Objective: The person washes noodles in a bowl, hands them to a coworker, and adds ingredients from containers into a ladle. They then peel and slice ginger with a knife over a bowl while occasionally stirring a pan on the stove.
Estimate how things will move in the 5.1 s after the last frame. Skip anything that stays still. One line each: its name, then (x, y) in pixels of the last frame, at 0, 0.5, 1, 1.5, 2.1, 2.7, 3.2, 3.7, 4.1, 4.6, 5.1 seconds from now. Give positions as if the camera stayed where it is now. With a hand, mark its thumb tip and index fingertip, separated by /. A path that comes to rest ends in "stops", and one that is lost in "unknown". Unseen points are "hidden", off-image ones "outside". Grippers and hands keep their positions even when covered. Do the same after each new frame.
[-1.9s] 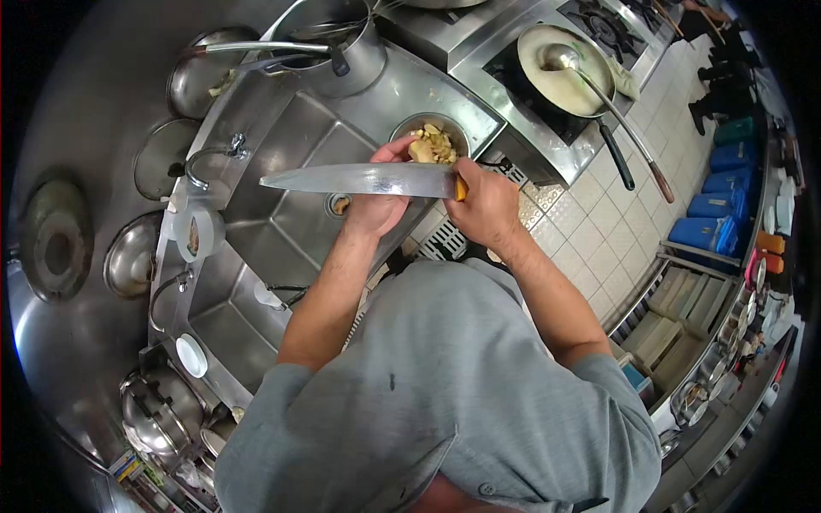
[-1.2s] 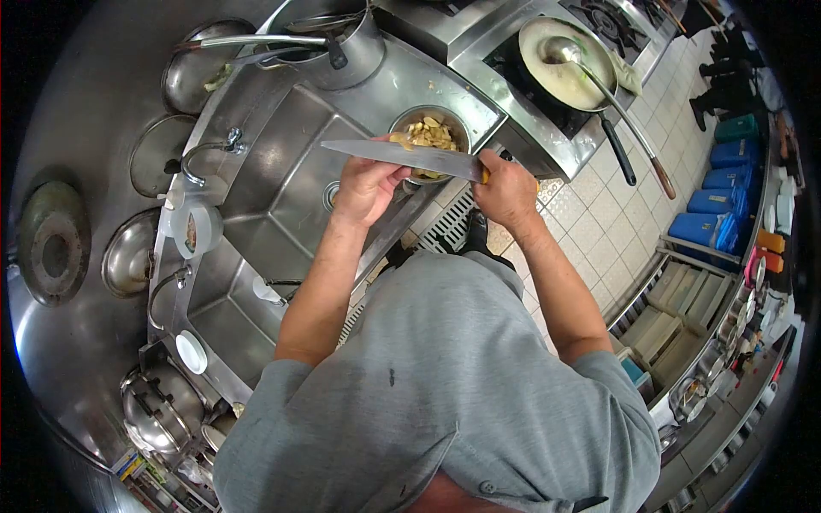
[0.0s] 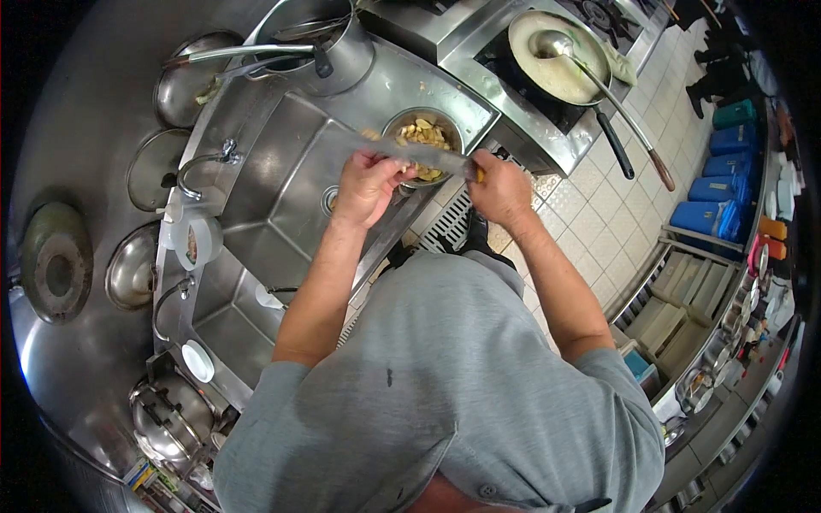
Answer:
long knife with orange handle: (430, 156) (404, 183) (390, 181) (417, 159) (403, 181) (412, 179) (462, 156) (434, 165) (492, 159) (545, 155) (524, 161)
small partly peeled ginger chunk: (397, 144) (405, 145) (411, 151) (414, 152) (417, 152) (415, 152) (391, 159) (423, 177) (446, 191) (393, 130) (381, 87)
left hand: (395, 158)/(397, 136) (401, 153)/(405, 128) (401, 169)/(400, 136) (387, 160)/(389, 140) (390, 155)/(412, 138) (398, 160)/(410, 140) (387, 162)/(392, 143) (408, 166)/(412, 144) (446, 195)/(450, 139) (386, 134)/(386, 114) (314, 179)/(311, 177)
right hand: (476, 173)/(481, 164) (462, 186)/(467, 174) (449, 188)/(455, 173) (471, 173)/(478, 164) (462, 185)/(468, 173) (468, 185)/(472, 175) (497, 172)/(501, 165) (483, 178)/(487, 172) (518, 171)/(529, 164) (571, 180)/(589, 178) (539, 193)/(556, 192)

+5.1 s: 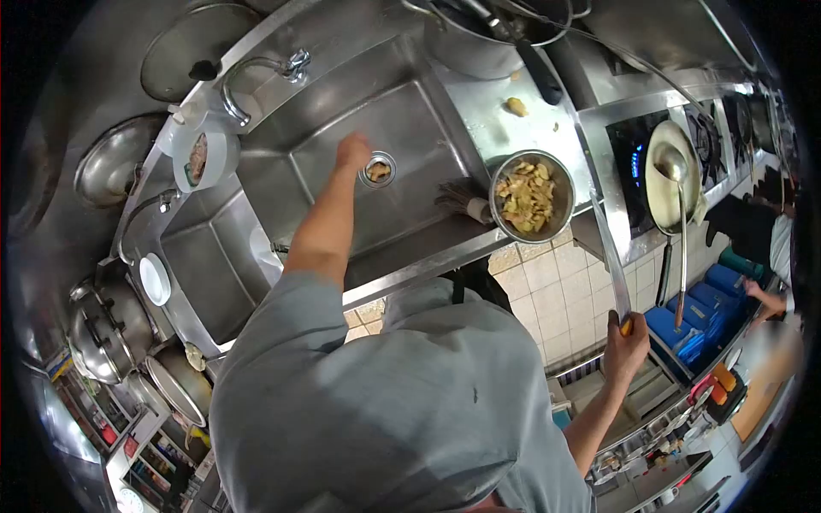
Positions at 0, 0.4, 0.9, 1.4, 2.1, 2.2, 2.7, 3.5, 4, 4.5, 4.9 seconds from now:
long knife with orange handle: (617, 276) (593, 277) (599, 286) (579, 255) (604, 264) (593, 267) (601, 278) (588, 268) (521, 340) (525, 313) (557, 262)
knobbly brown ginger root: (378, 169) (383, 165) (388, 155) (457, 186) (539, 279) (541, 287) (549, 300) (553, 288) (570, 314) (583, 336) (601, 294)
left hand: (374, 141)/(371, 136) (384, 170)/(377, 153) (395, 158)/(389, 150) (423, 182)/(458, 160) (534, 240)/(556, 250) (547, 242)/(566, 255) (557, 257)/(564, 272) (556, 229)/(576, 246) (567, 254)/(582, 275) (582, 281)/(593, 303) (578, 257)/(588, 269)
right hand: (614, 311)/(625, 318) (589, 311)/(599, 317) (585, 318)/(590, 326) (585, 291)/(588, 291) (577, 325)/(578, 323) (571, 328)/(576, 329) (574, 334)/(580, 331) (570, 327)/(580, 318) (563, 356)/(585, 352) (560, 345)/(585, 335) (575, 316)/(600, 294)

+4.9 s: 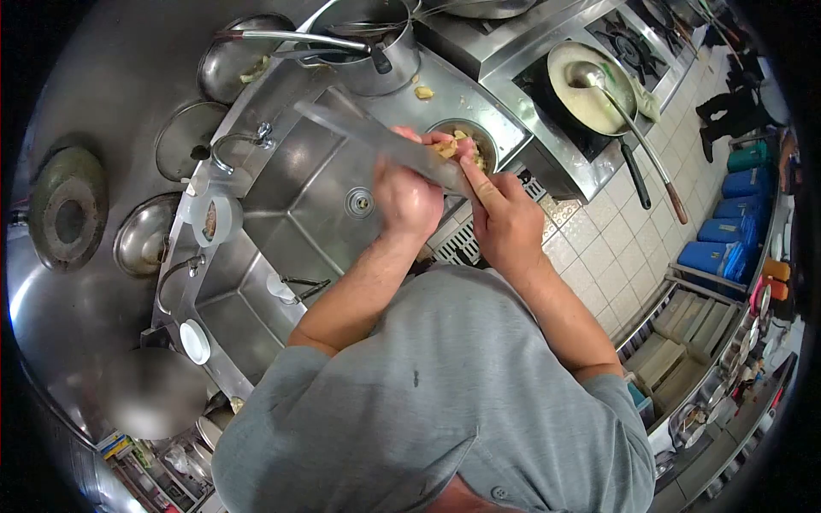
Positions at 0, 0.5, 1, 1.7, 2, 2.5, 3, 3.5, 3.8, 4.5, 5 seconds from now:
long knife with orange handle: (413, 154) (474, 139) (503, 139) (493, 153) (509, 147) (440, 203) (425, 181) (448, 170) (437, 185) (506, 174) (443, 186)
knobbly brown ginger root: (443, 149) (399, 170) (430, 162) (422, 157) (411, 137) (428, 145) (433, 148) (437, 151) (437, 156) (437, 179) (450, 162)
left hand: (396, 131)/(419, 137) (389, 136)/(396, 139) (418, 160)/(432, 133) (398, 144)/(416, 131) (398, 124)/(422, 113) (422, 119)/(438, 128) (407, 123)/(434, 136) (426, 133)/(446, 147) (417, 133)/(436, 142) (424, 149)/(445, 167) (432, 138)/(464, 146)
right hand: (479, 201)/(464, 159) (485, 188)/(485, 187) (516, 189)/(516, 169) (508, 196)/(509, 176) (517, 198)/(513, 179) (490, 218)/(488, 175) (473, 200)/(473, 155) (492, 190)/(487, 152) (485, 202)/(476, 163) (543, 196)/(535, 175) (491, 201)/(481, 163)

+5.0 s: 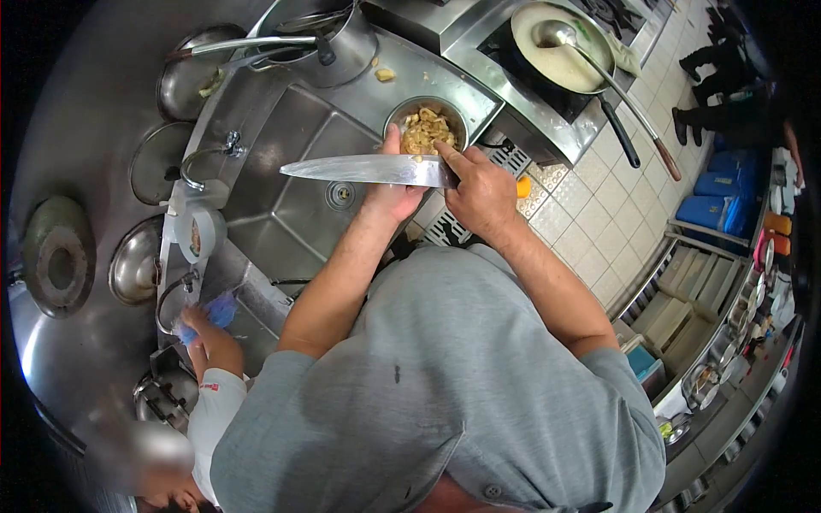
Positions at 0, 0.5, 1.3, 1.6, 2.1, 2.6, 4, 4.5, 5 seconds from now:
long knife with orange handle: (404, 171) (468, 150) (446, 148) (404, 203) (387, 191) (383, 187) (398, 156) (445, 145) (441, 141)
knobbly brown ginger root: (410, 144) (390, 160) (400, 152) (388, 143) (384, 138) (385, 140) (410, 137) (400, 162) (402, 151)
left hand: (387, 122)/(423, 125) (368, 131)/(394, 150) (382, 130)/(412, 115) (366, 118)/(392, 103) (361, 108)/(378, 118) (349, 111)/(378, 118) (388, 138)/(416, 126) (382, 147)/(398, 147) (387, 142)/(401, 129)
right hand: (459, 180)/(442, 141) (505, 169)/(494, 146) (463, 169)/(463, 144) (459, 198)/(445, 159) (441, 195)/(427, 151) (443, 189)/(422, 144) (447, 167)/(439, 125) (476, 160)/(466, 137) (455, 159)/(451, 143)

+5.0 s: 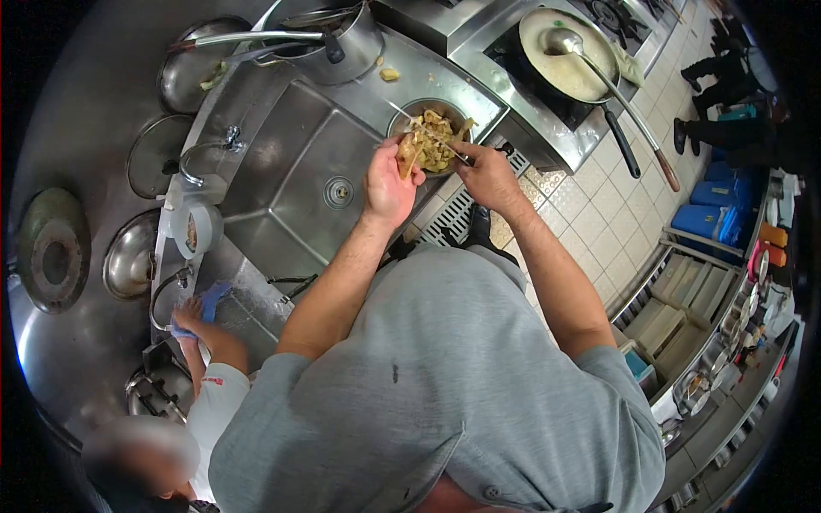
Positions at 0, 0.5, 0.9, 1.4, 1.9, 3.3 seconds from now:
long knife with orange handle: (446, 145) (458, 121) (452, 120) (441, 129) (431, 155) (414, 151)
knobbly brown ginger root: (408, 154) (417, 144) (416, 143) (420, 152) (389, 142) (395, 149)
left hand: (393, 144)/(407, 132) (418, 153)/(419, 126) (410, 151)/(420, 126) (414, 153)/(426, 135) (386, 125)/(398, 121) (370, 127)/(405, 132)
right hand: (460, 163)/(456, 147) (456, 149)/(457, 157) (456, 151)/(464, 159) (449, 161)/(459, 167) (458, 188)/(443, 154) (462, 172)/(457, 128)

